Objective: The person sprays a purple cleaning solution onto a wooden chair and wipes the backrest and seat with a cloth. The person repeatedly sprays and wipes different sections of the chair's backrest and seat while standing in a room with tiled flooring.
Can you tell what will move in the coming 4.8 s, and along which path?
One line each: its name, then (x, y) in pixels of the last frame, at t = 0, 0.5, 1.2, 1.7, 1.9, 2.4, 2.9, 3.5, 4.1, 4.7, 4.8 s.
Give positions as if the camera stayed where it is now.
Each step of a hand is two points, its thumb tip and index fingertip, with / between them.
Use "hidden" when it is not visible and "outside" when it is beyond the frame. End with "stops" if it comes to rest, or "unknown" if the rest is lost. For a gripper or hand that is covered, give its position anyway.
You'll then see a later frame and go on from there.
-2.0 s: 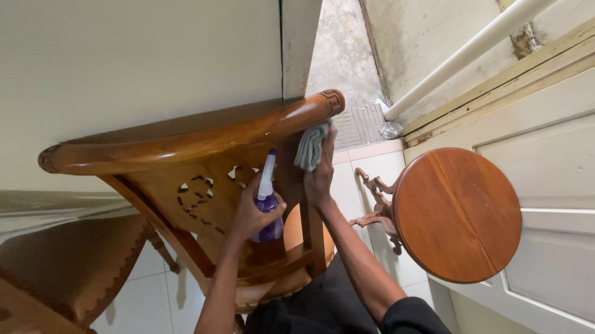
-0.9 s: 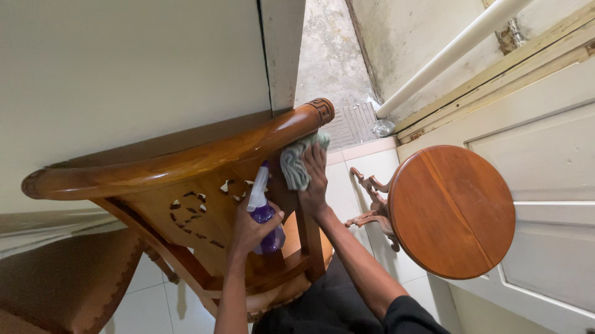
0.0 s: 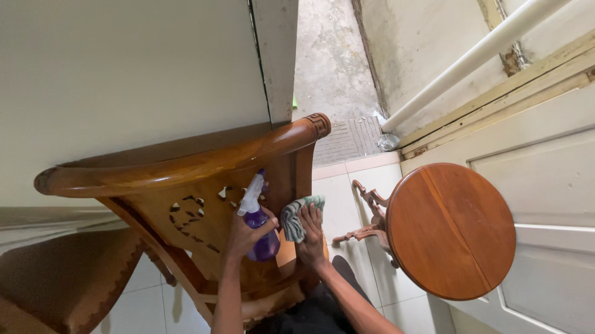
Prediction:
purple spray bottle: (258, 224) (260, 227) (264, 232) (268, 230) (270, 231) (268, 235) (266, 229) (271, 231) (349, 277) (346, 283) (345, 282)
green striped cloth: (299, 216) (300, 199) (303, 222) (304, 198) (307, 218) (306, 216) (302, 178) (306, 198) (349, 202) (361, 203) (360, 203)
left hand: (274, 220)/(270, 208) (277, 223)/(272, 209) (281, 225)/(274, 217) (284, 223)/(277, 218) (285, 223)/(280, 220) (283, 227)/(276, 217) (281, 219)/(272, 207) (285, 224)/(275, 212) (367, 273)/(357, 253) (366, 277)/(354, 241) (365, 276)/(353, 241)
right hand: (296, 224)/(297, 208) (301, 213)/(299, 193) (305, 234)/(299, 215) (305, 211)/(300, 194) (309, 228)/(302, 212) (304, 227)/(301, 210) (307, 193)/(300, 174) (309, 208)/(304, 191) (353, 215)/(343, 205) (381, 199)/(362, 191) (380, 200)/(362, 191)

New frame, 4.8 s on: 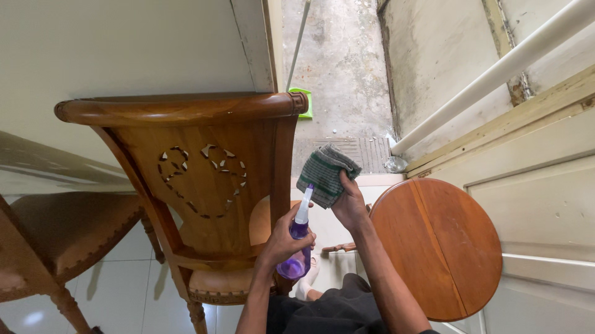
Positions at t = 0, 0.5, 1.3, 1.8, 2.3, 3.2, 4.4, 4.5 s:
purple spray bottle: (297, 239) (292, 235) (244, 189) stops
green striped cloth: (327, 173) (327, 172) (281, 173) (278, 164) (282, 144) (283, 177) (282, 178) (282, 151)
left hand: (315, 236)/(313, 205) (312, 231)/(303, 194) (260, 185)/(244, 157) (255, 182)/(251, 168) (259, 180)/(257, 175) (261, 180)/(260, 180) (260, 178)/(258, 176) (258, 180)/(256, 176)
right hand: (345, 172)/(332, 164) (335, 173)/(328, 165) (284, 189)/(276, 167) (271, 178)/(268, 161) (274, 156)/(276, 141) (284, 183)/(279, 169) (281, 188)/(277, 173) (282, 163)/(278, 146)

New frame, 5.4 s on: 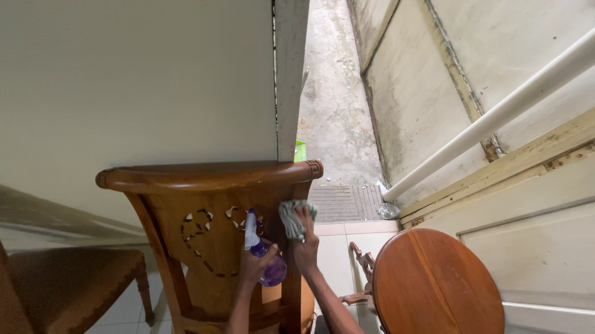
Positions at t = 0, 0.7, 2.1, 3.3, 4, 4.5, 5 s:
purple spray bottle: (264, 254) (255, 237) (250, 254) (281, 320) (275, 309) (249, 227) (250, 228)
green striped cloth: (297, 217) (293, 219) (294, 239) (312, 223) (330, 231) (291, 203) (293, 203)
left hand: (275, 247)/(267, 231) (268, 234)/(261, 212) (248, 242)/(262, 238) (298, 331)/(300, 289) (292, 319)/(282, 262) (261, 241)/(234, 200) (264, 237)/(240, 202)
right hand: (296, 229)/(296, 210) (287, 228)/(291, 210) (297, 249)/(284, 244) (334, 228)/(319, 218) (343, 238)/(334, 225) (286, 217)/(291, 196) (292, 215)/(287, 200)

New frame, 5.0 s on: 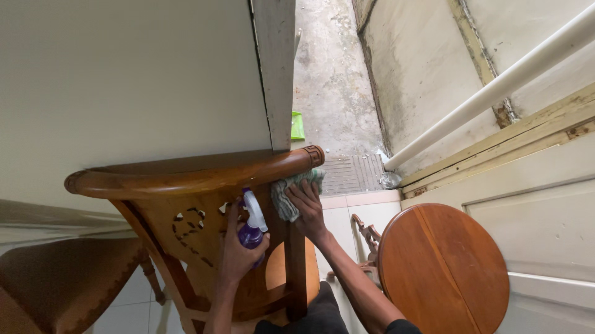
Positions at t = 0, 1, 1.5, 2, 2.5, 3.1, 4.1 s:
purple spray bottle: (251, 226) (262, 220) (261, 220) (261, 219) (258, 220) (255, 219) (278, 284)
green striped cloth: (295, 192) (314, 204) (317, 208) (318, 180) (299, 186) (299, 182) (304, 236)
left hand: (267, 236)/(238, 199) (276, 226)/(242, 194) (275, 226)/(240, 196) (275, 226)/(241, 192) (271, 228)/(237, 194) (269, 225)/(236, 192) (296, 295)/(278, 239)
right hand: (294, 205)/(288, 191) (311, 213)/(317, 198) (319, 210)/(316, 202) (309, 187)/(311, 177) (295, 198)/(292, 185) (293, 190)/(291, 178) (306, 247)/(300, 234)

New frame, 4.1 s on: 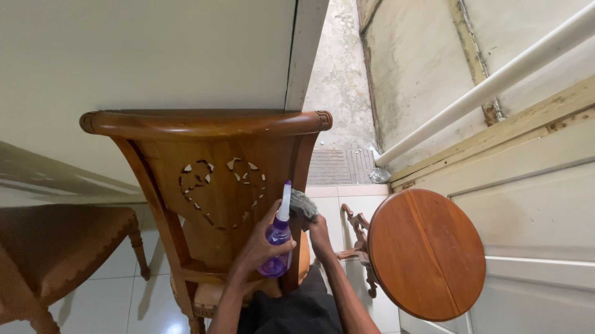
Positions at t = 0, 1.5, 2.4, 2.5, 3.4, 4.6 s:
purple spray bottle: (278, 238) (252, 196) (257, 187) (257, 188) (255, 191) (259, 229)
green striped cloth: (301, 205) (316, 169) (296, 172) (293, 192) (298, 153) (299, 201)
left hand: (294, 246)/(280, 200) (266, 207)/(242, 162) (272, 201)/(253, 158) (271, 202)/(252, 159) (269, 202)/(250, 158) (276, 238)/(258, 190)
right hand: (303, 215)/(298, 204) (309, 173)/(312, 164) (294, 185)/(292, 168) (287, 198)/(290, 184) (295, 168)/(300, 147) (299, 203)/(294, 191)

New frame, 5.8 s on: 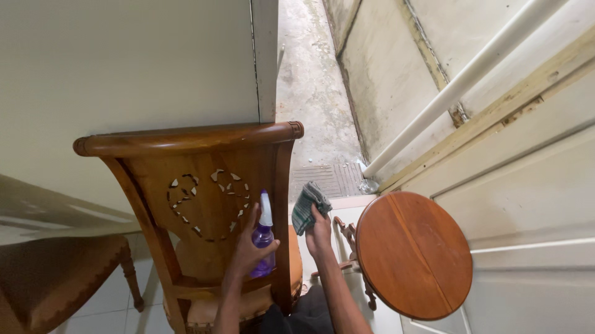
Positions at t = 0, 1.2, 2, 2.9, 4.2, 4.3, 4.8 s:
purple spray bottle: (263, 238) (258, 194) (254, 193) (259, 198) (254, 204) stops
green striped cloth: (310, 207) (290, 161) (285, 183) (294, 201) (326, 203) (324, 204) (312, 166)
left hand: (278, 244)/(255, 203) (272, 199)/(241, 174) (270, 197)/(235, 171) (273, 204)/(240, 177) (270, 208)/(234, 181) stops
right hand: (314, 207)/(311, 200) (286, 173)/(284, 158) (283, 195)/(281, 180) (296, 211)/(291, 196) (333, 191)/(323, 196) (333, 192)/(322, 197) (311, 174)/(311, 165)

